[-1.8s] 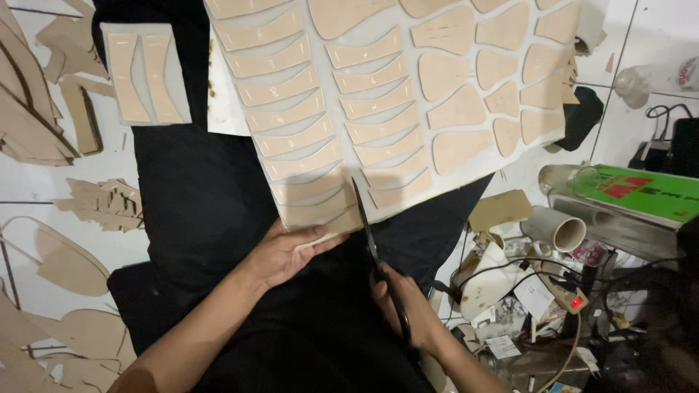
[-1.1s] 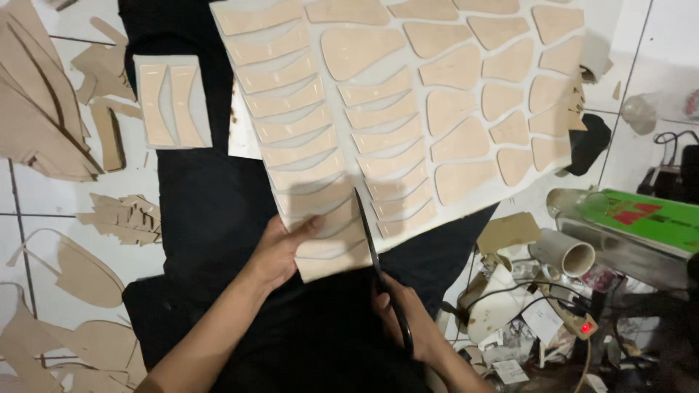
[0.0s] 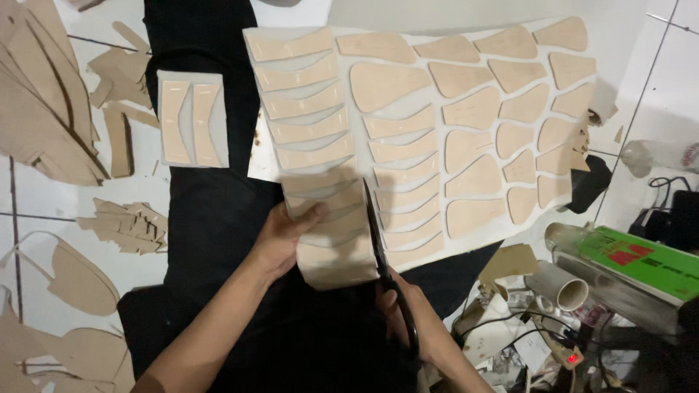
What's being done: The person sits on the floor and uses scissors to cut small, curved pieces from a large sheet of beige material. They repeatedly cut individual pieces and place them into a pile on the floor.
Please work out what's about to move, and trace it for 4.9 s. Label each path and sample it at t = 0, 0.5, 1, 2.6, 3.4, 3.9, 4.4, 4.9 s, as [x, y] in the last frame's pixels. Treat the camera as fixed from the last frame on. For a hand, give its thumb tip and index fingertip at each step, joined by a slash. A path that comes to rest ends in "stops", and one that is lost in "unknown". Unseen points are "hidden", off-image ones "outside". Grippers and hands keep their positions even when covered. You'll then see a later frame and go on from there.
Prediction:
large black scissors: [383, 271] [379, 245] [374, 201] [356, 131] [557, 253] [392, 290] stops
large sheet with beige shapes: [424, 140] [426, 142] [432, 138] [446, 144] [476, 121] stops
strip of narrow beige curves: hidden hidden hidden [319, 177] [391, 167] [396, 164] [385, 159] [385, 158]
left hand: [323, 209]/[327, 193] [322, 214]/[329, 203] [322, 221]/[331, 205] [316, 236]/[325, 216] [305, 170]/[287, 156] [312, 197]/[312, 176] [305, 177]/[298, 152] [341, 195]/[334, 176]
right hand: [386, 291]/[374, 297] [378, 257]/[362, 259] [371, 205]/[349, 213] [346, 131]/[351, 175] [536, 236]/[552, 243] [388, 310]/[381, 302] [381, 311]/[378, 308] [390, 303]/[373, 306]

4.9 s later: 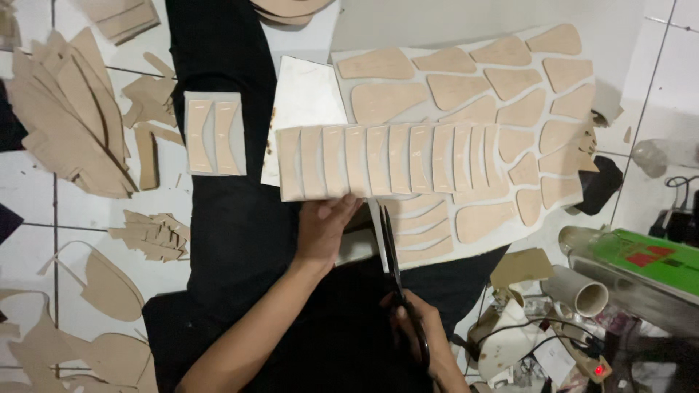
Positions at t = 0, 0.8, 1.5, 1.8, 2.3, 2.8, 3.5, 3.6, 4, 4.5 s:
large black scissors: [398, 289] [395, 282] [383, 251] [380, 241] [378, 238] [373, 222] [368, 216] [379, 219] [428, 253] [429, 264]
strip of narrow beige curves: [388, 160] [390, 159] [386, 160] [387, 161] [387, 162] [385, 164] [419, 160] [423, 158] [423, 158] [434, 155]
square piece with four beige curves: hidden hidden hidden hidden hidden hidden [313, 166] [306, 162] [280, 116] [280, 116]
left hand: [347, 198]/[341, 180] [345, 188]/[343, 183] [356, 183]/[351, 184] [355, 187]/[347, 178] [354, 189]/[344, 179] [352, 195]/[347, 191] [346, 198]/[328, 183] [336, 201]/[318, 176] [363, 214]/[350, 197] [389, 182]/[364, 167]
right hand: [398, 301]/[383, 306] [394, 296]/[380, 301] [382, 266]/[372, 273] [383, 257]/[359, 256] [382, 258]/[370, 268] [376, 240]/[360, 250] [363, 229]/[356, 248] [376, 243]/[362, 252] [436, 271]/[405, 293] [439, 281]/[411, 307]

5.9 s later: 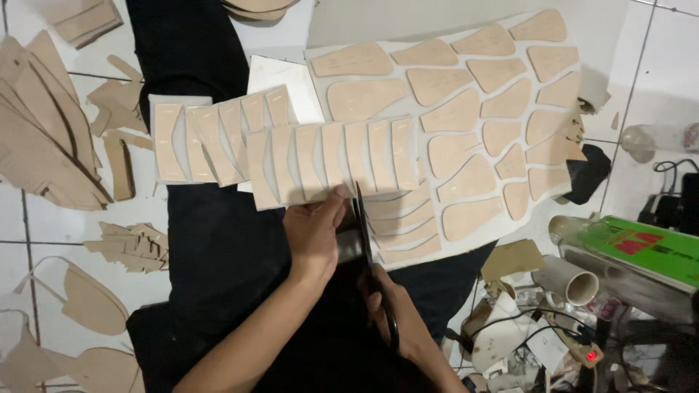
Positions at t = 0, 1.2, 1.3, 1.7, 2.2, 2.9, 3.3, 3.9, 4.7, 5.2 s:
large black scissors: [370, 271] [363, 261] [362, 260] [361, 258] [362, 254] [355, 237] [355, 230] [455, 214] [455, 211] [492, 194]
strip of narrow beige curves: [333, 162] [331, 171] [331, 169] [333, 170] [337, 179] [340, 182] [381, 176] [365, 163] stops
square piece with four beige curves: [240, 124] [240, 124] [240, 124] [240, 124] [240, 124] [240, 124] [240, 124] [240, 124] [263, 137] [240, 174]
square piece with four beige curves: hidden hidden hidden hidden hidden hidden [301, 188] [367, 220] [370, 214] [392, 213]
left hand: [339, 188]/[332, 184] [338, 197]/[330, 191] [339, 196]/[330, 203] [341, 197]/[324, 221] [323, 201]/[314, 187] [327, 211]/[312, 192] [326, 209]/[315, 196] [347, 243]/[343, 224] [274, 150]/[211, 127] [241, 176]/[248, 149]
right hand: [370, 289]/[356, 285] [371, 280]/[345, 282] [369, 278]/[345, 280] [365, 276]/[345, 271] [361, 273]/[351, 293] [356, 258]/[348, 287] [358, 246]/[343, 276] [395, 237]/[427, 236] [396, 234]/[423, 236] [410, 234]/[440, 230]

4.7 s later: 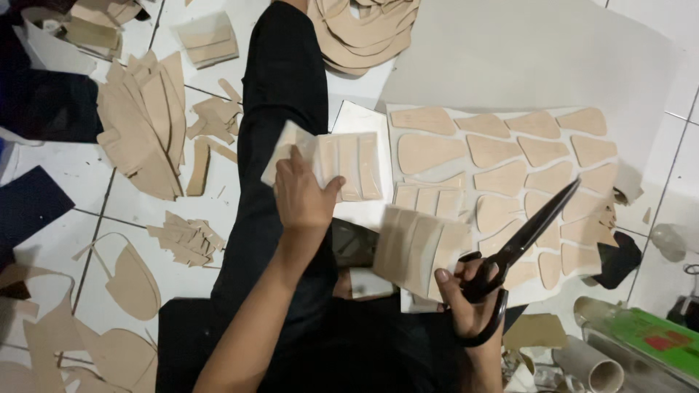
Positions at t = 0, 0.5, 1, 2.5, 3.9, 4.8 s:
large black scissors: [501, 262] [548, 249] [418, 215] [493, 281] [518, 317] [495, 301]
small piece with two beige curves: [286, 151] [286, 151] [286, 151] [235, 129] hidden hidden
strip of narrow beige curves: [429, 202] [429, 202] [429, 202] [429, 202] [445, 220] [225, 91]
square piece with four beige curves: [344, 167] [328, 192] [324, 238] [196, 33] hidden hidden
square piece with four beige curves: [421, 251] [452, 250] [376, 235] hidden hidden hidden
left hand: [343, 180]/[298, 151] [325, 195]/[328, 174] [308, 236]/[332, 228] [232, 132]/[229, 124] [411, 241]/[398, 251] [211, 104]/[213, 81]
right hand: [442, 273]/[467, 280] [467, 272]/[493, 274] [379, 245]/[405, 244] [457, 284]/[474, 297] [487, 311]/[485, 326] [468, 296]/[473, 315]

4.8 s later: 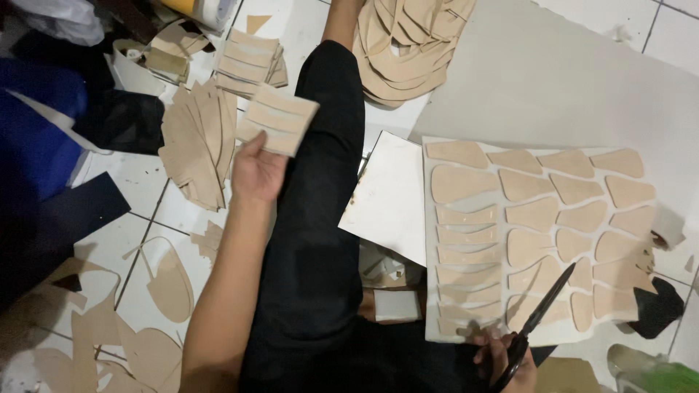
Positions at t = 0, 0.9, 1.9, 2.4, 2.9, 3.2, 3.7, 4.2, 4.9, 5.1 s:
large black scissors: [522, 338] [547, 382] outside outside [464, 387] [463, 383] [463, 370] [470, 336] [465, 284] [471, 266]
large sheet with beige shapes: [533, 240] [529, 242] [498, 243] [497, 242] [492, 243] [491, 244] [487, 245] [486, 242] [492, 243] [493, 238]
left hand: [263, 130]/[265, 110] [480, 307]/[467, 304] [421, 329]/[423, 301] [416, 328]/[420, 301] [413, 333]/[418, 304] [408, 304]/[412, 284] [407, 311]/[410, 294] [413, 314]/[415, 287] [408, 320]/[413, 298] [407, 320]/[410, 296]
right hand: [494, 331]/[499, 351] [519, 367]/[507, 382] outside outside outside outside [465, 384]/[445, 382] [473, 342]/[439, 325] [467, 291]/[442, 283] [479, 271]/[459, 311]

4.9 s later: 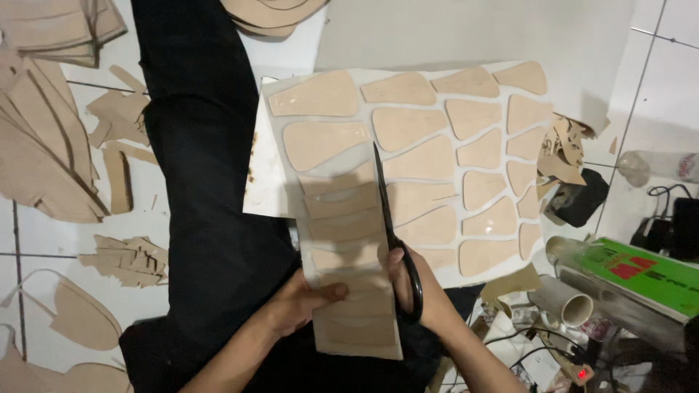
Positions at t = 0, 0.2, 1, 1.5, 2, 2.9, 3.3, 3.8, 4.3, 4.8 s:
large black scissors: [392, 238] [393, 219] [394, 177] [388, 143] [483, 274] [504, 301] [377, 331] [375, 329] [356, 311] [351, 303]
large sheet with beige shapes: [415, 183] [415, 178] [423, 176] [471, 174] stops
strip of wide and narrow beige shapes: hidden hidden hidden [338, 229] [355, 209] [414, 188] [420, 198] [417, 192] [416, 199] [413, 199]
left hand: [343, 288]/[348, 256] [341, 288]/[345, 255] [338, 301]/[338, 265] [338, 311]/[341, 270] [361, 271]/[349, 239] [331, 214]/[297, 169] [347, 224]/[349, 191] [342, 228]/[341, 196] [342, 241]/[340, 210] [342, 226]/[337, 198]
right hand: [395, 246]/[368, 242] [400, 227]/[390, 269] [401, 170]/[400, 232] [389, 142]/[406, 201] [418, 316]/[433, 288] [500, 287]/[491, 285] [375, 352]/[362, 348] [379, 351]/[356, 347] [359, 331]/[341, 340] [351, 326]/[326, 322]

